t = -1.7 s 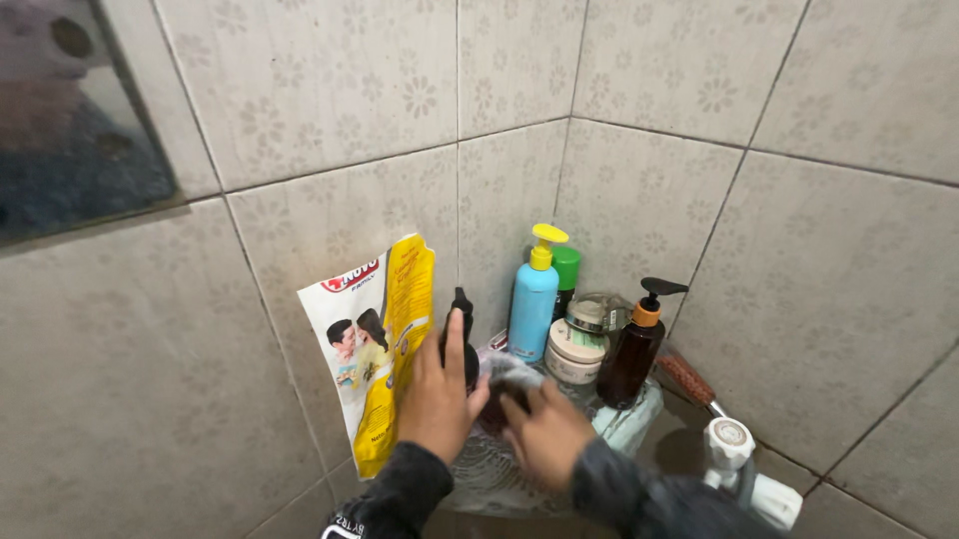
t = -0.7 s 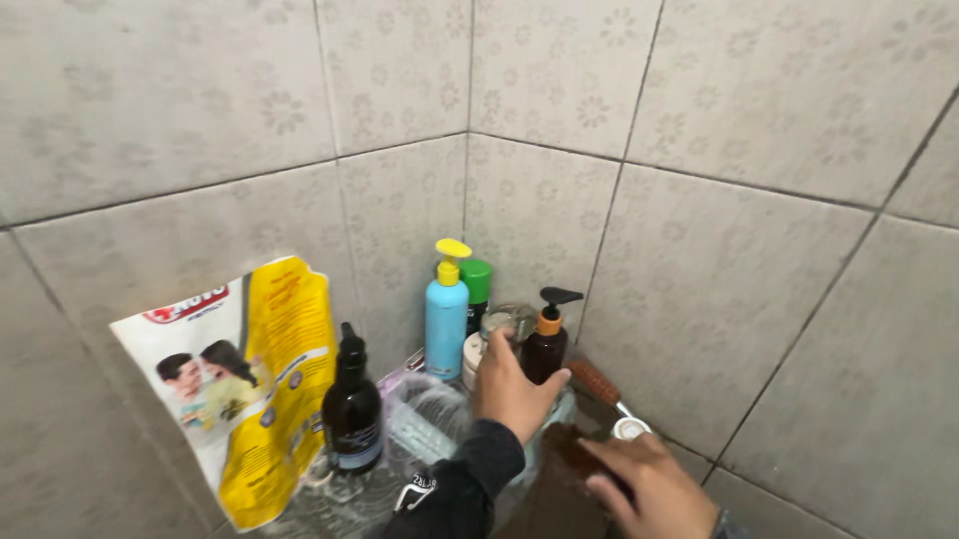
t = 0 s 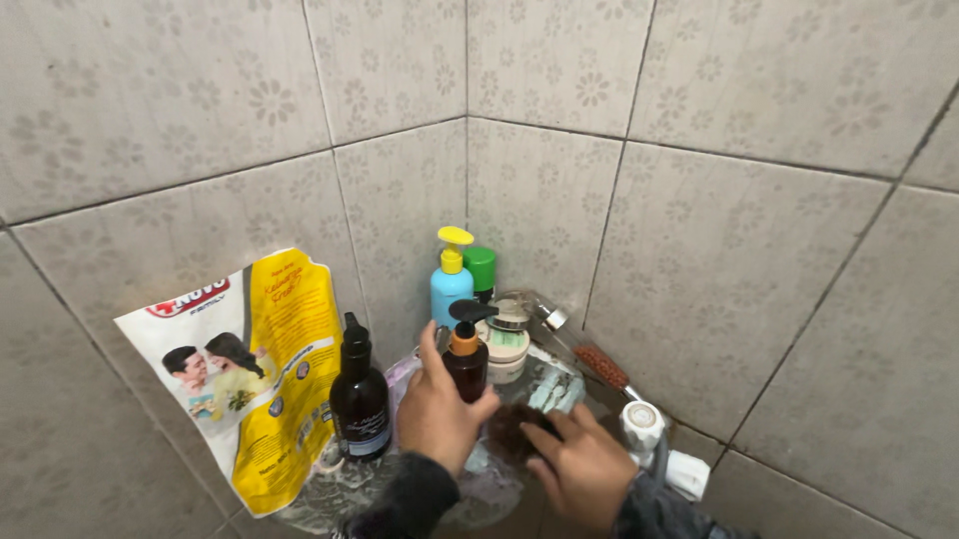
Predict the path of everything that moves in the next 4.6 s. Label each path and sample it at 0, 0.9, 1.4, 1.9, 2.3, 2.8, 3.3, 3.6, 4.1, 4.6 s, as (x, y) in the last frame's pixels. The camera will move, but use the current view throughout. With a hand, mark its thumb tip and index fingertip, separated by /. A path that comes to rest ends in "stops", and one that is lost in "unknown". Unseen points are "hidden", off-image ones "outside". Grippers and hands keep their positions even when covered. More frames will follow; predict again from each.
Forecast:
brown scrub brush: (518, 433) (544, 381) (554, 382) (549, 380) (559, 389) (533, 393) (494, 371) (504, 380) (493, 387) (465, 403)
brown pump bottle with orange collar: (466, 368) (418, 377) stops
round cream jar: (505, 352) (505, 352) (496, 352) (495, 357) (506, 362) (492, 418) (459, 442) (449, 451) (428, 460) (368, 456)
left hand: (495, 393)/(431, 322) (494, 411)/(476, 361) (526, 381)/(517, 335) (520, 395)/(512, 353) (532, 384)/(499, 336) (522, 459)/(499, 389) (486, 483)/(479, 412) (474, 494)/(471, 422) (450, 506)/(450, 433) (389, 519)/(406, 456)
right hand: (539, 460)/(533, 418) (548, 405)/(558, 379) (557, 414)/(562, 376) (555, 409)/(560, 373) (565, 427)/(560, 373) (545, 427)/(532, 385) (502, 402)/(509, 373) (508, 405)/(512, 381) (501, 416)/(504, 386) (483, 436)/(483, 400)

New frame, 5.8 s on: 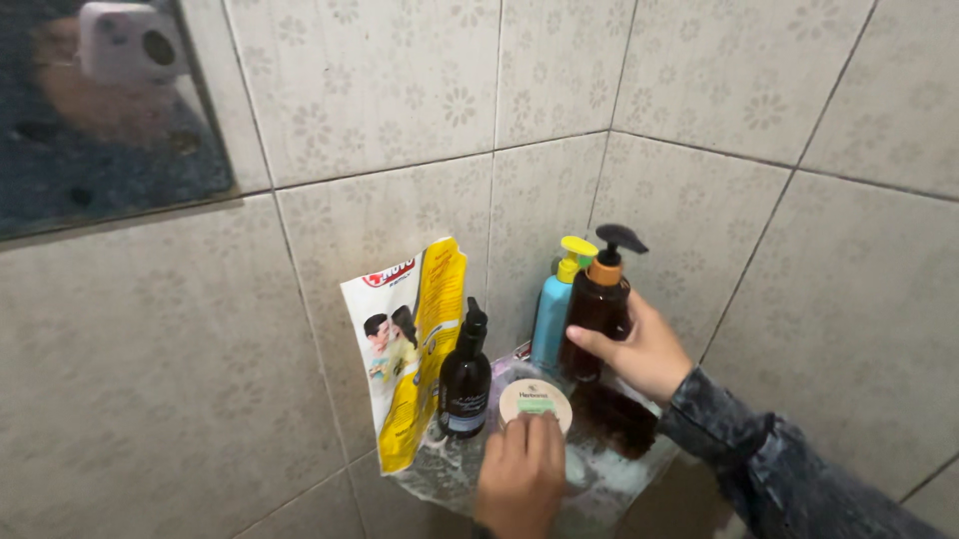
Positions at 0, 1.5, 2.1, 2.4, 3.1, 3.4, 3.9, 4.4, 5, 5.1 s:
brown scrub brush: (614, 418) (660, 420) (678, 402) (681, 424) (587, 388) (602, 380) (571, 373) (564, 375) (622, 408) (629, 396)
brown pump bottle with orange collar: (593, 322) (529, 323) stops
round cream jar: (535, 412) (539, 389) stops
blue bottle with yellow pump: (553, 317) (553, 317) (576, 322) (608, 361) (507, 421) stops
left hand: (552, 444)/(549, 409) (644, 381)/(616, 317) (630, 332)/(579, 289) (663, 373)/(607, 316) (559, 445)/(488, 374) (542, 456)/(507, 402) (609, 488)/(619, 452) (598, 486)/(607, 445) (595, 476)/(609, 433) (600, 479)/(613, 436)
right hand: (573, 337)/(584, 290) (635, 451)/(628, 403) (676, 440)/(672, 398) (668, 447)/(659, 410) (594, 421)/(589, 387) (601, 411)/(598, 378) (568, 401)/(570, 374) (560, 401)/(559, 377) (633, 437)/(624, 403) (634, 427)/(628, 395)

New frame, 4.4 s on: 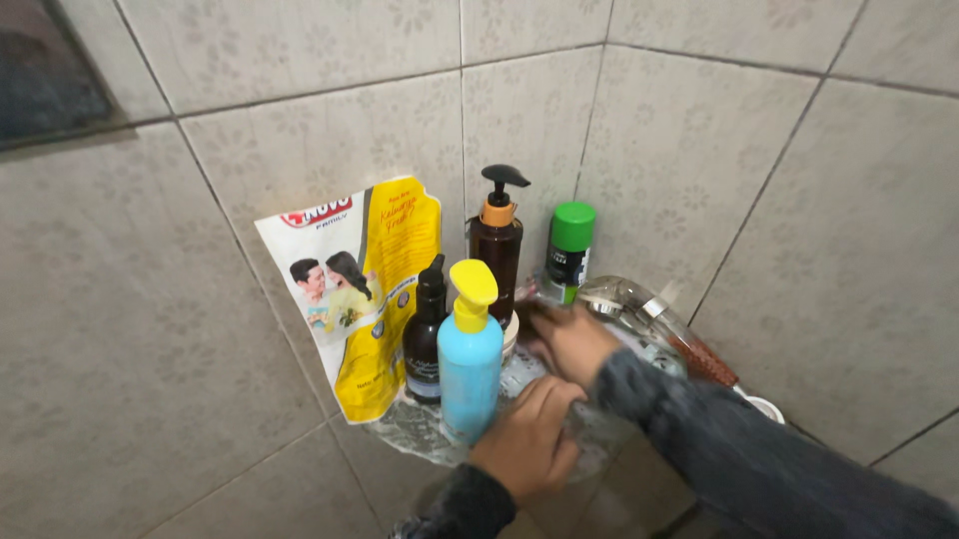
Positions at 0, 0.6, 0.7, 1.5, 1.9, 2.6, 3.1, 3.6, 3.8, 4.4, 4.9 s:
brown scrub brush: (536, 320) (598, 355) (607, 342) (663, 351) (673, 346) (660, 356) (645, 392) (657, 354) (643, 347) (608, 330) (594, 308)
shaving foam can with green cap: (568, 253) (568, 253) (568, 253) (590, 239) (575, 256) (576, 357) (573, 359) (558, 362) stops
handheld shower head with red-brown handle: (668, 323) (668, 323) (668, 323) (668, 323) (668, 323) (668, 323) (668, 323) (680, 316) (677, 319) (680, 320) (713, 334)
left hand: (567, 437)/(577, 395) (564, 426)/(580, 383) (569, 430)/(585, 385) (624, 255)/(570, 220) (609, 252)/(563, 231) (624, 363)/(564, 315) (612, 393)/(618, 325) (685, 435)/(692, 404) (695, 425)/(693, 394) (642, 377)/(622, 336) (698, 376)/(690, 348)
right hand: (537, 347)/(536, 321) (612, 383)/(605, 348) (614, 373)/(610, 339) (669, 394)/(657, 347) (672, 388)/(665, 342) (660, 385)/(654, 341) (644, 420)/(625, 373) (697, 353)/(703, 328) (705, 356)/(726, 344) (719, 362)/(733, 340) (755, 382)/(778, 355)

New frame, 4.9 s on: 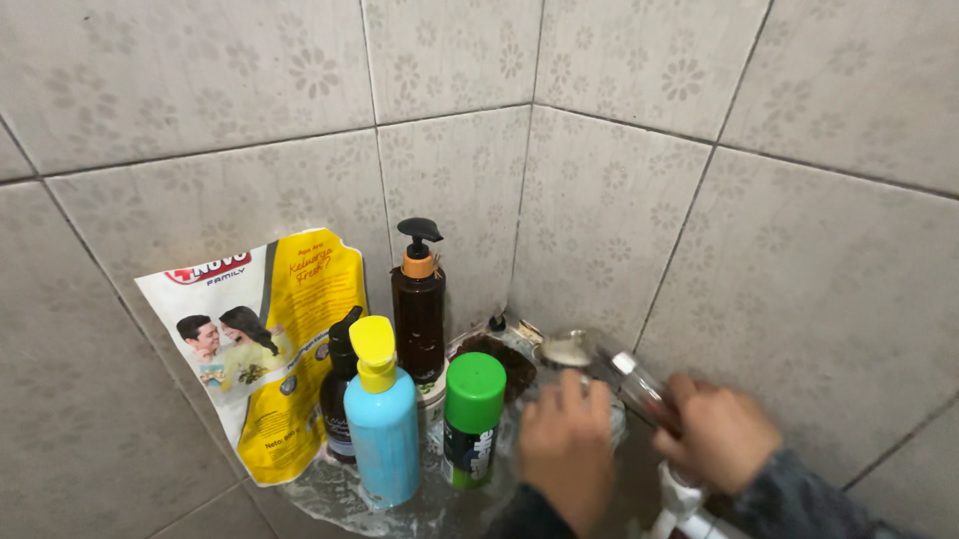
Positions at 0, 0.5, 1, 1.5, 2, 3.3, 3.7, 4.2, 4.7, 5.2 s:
brown scrub brush: (501, 362) (501, 362) (482, 340) (512, 341) (502, 328) (502, 294) (518, 339) (486, 314) (485, 315) (535, 350)
handheld shower head with red-brown handle: (637, 380) (628, 461) (609, 476) (588, 464) (583, 465) (583, 471) (582, 472) (581, 471) (584, 475) (582, 480)
left hand: (596, 431)/(590, 402) (609, 442)/(603, 437) (594, 448)/(586, 436) (564, 412)/(561, 407) (558, 414)/(553, 410) (554, 416)/(550, 414) (554, 417)/(549, 416) (553, 420)/(548, 417) (553, 418)/(549, 414) (548, 416)/(541, 412)
right hand: (658, 435)/(678, 406) (654, 492)/(653, 453) (497, 378)/(479, 346) (542, 370)/(514, 342) (522, 345)/(505, 330) (506, 302)/(516, 297) (531, 351)/(520, 339) (496, 334)/(504, 320) (497, 335)/(506, 319) (538, 368)/(548, 354)

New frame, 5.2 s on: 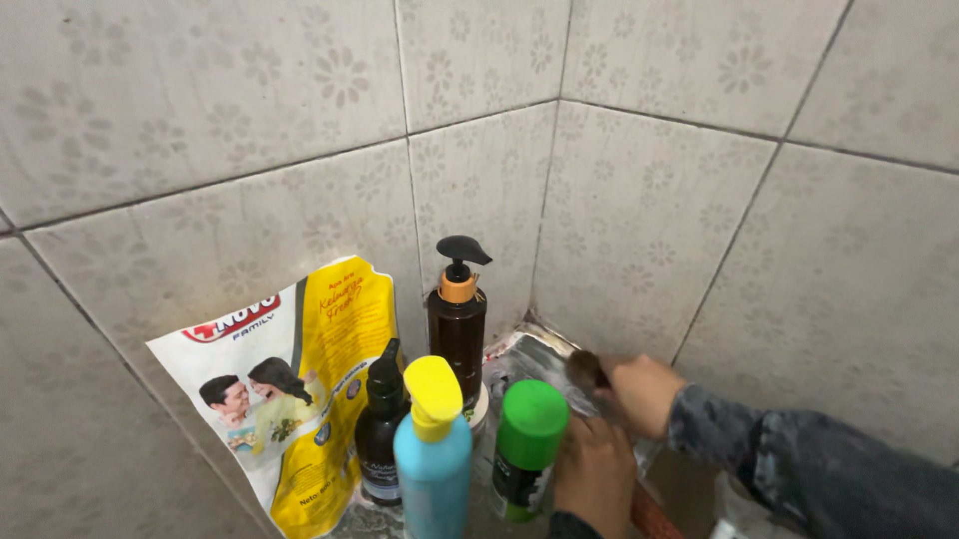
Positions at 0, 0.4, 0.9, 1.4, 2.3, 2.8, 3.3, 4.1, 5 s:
brown scrub brush: (587, 371) (563, 354) (536, 319) (577, 341) (649, 370) (579, 346) (581, 349) (573, 346) (507, 348)
right hand: (590, 389)/(596, 371) (578, 366)/(568, 345) (559, 355)/(548, 334) (596, 377)/(597, 364) (672, 387)/(667, 382) (611, 382)/(610, 374) (608, 389)/(607, 377) (581, 359)/(576, 354) (517, 345)/(516, 333)

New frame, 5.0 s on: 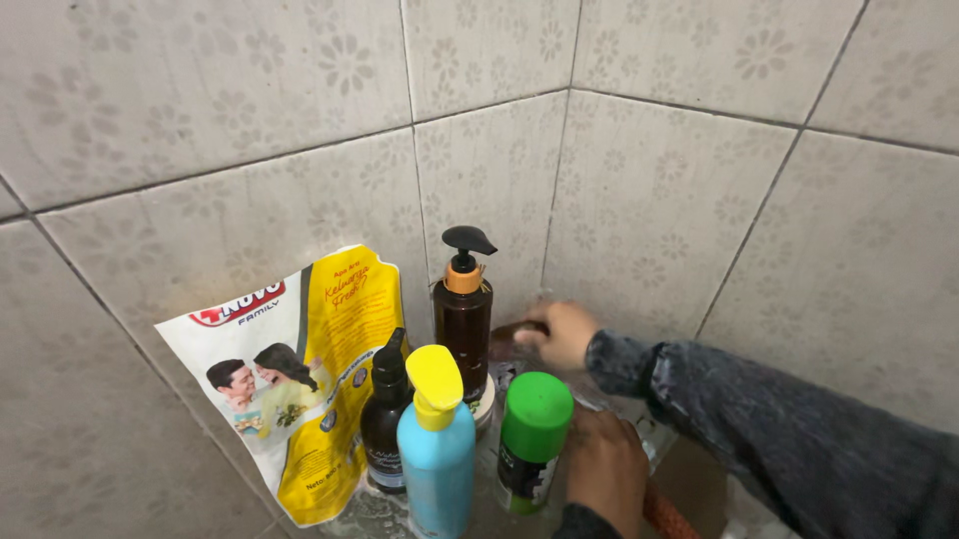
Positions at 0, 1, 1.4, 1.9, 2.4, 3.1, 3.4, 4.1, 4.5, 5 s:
brown scrub brush: (514, 338) (523, 324) (517, 316) (504, 336) (512, 332) (548, 315) (523, 324) (517, 333) (512, 332) (540, 295)
right hand: (524, 335)/(523, 324) (519, 338)/(530, 318) (513, 322)/(522, 310) (508, 335)/(516, 321) (515, 337)/(529, 317) (569, 331)/(545, 317) (560, 330)/(516, 320) (548, 342)/(519, 338) (541, 346)/(508, 336) (572, 308)/(552, 310)

